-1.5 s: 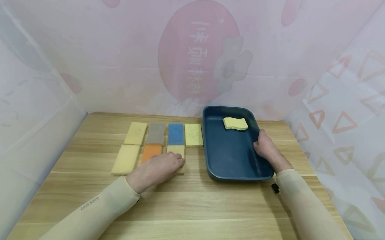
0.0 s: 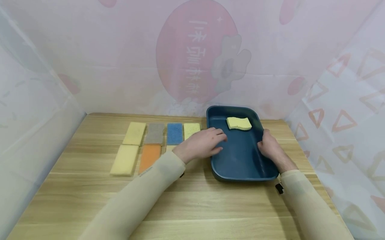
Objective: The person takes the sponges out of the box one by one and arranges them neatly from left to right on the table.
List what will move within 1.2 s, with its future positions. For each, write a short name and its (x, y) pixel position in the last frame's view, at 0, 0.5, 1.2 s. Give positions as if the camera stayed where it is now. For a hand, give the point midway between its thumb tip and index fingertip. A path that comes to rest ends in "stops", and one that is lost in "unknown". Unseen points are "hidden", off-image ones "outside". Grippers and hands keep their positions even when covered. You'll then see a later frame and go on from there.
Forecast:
left hand: (219, 145) (226, 139) (228, 132)

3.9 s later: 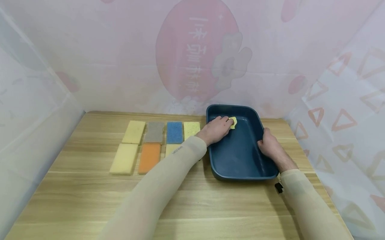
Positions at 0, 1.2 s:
left hand: (227, 126) (220, 117)

